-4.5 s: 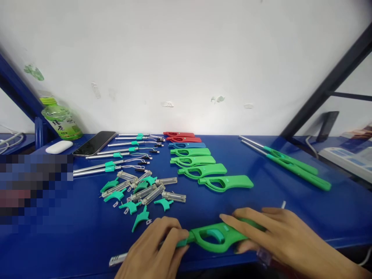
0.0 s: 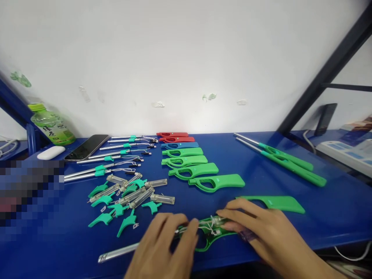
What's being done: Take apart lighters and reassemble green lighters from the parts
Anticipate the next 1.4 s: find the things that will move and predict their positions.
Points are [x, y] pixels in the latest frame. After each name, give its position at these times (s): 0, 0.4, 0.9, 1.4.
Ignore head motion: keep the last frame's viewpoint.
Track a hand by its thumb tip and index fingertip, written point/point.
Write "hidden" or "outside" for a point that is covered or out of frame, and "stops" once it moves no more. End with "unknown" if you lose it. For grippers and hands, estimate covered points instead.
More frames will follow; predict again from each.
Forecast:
green lighter casing bottom half: [216, 234] [222, 232] [224, 232] [191, 249]
clear lighter fuel tank: [221, 222] [226, 221] [220, 219] [178, 227]
left hand: [190, 232]/[202, 217] [188, 225]/[207, 216] [200, 226]/[207, 208] [125, 238]/[145, 233]
right hand: [244, 221]/[217, 216] [260, 223]/[224, 212] [247, 220]/[218, 212] [181, 224]/[175, 222]

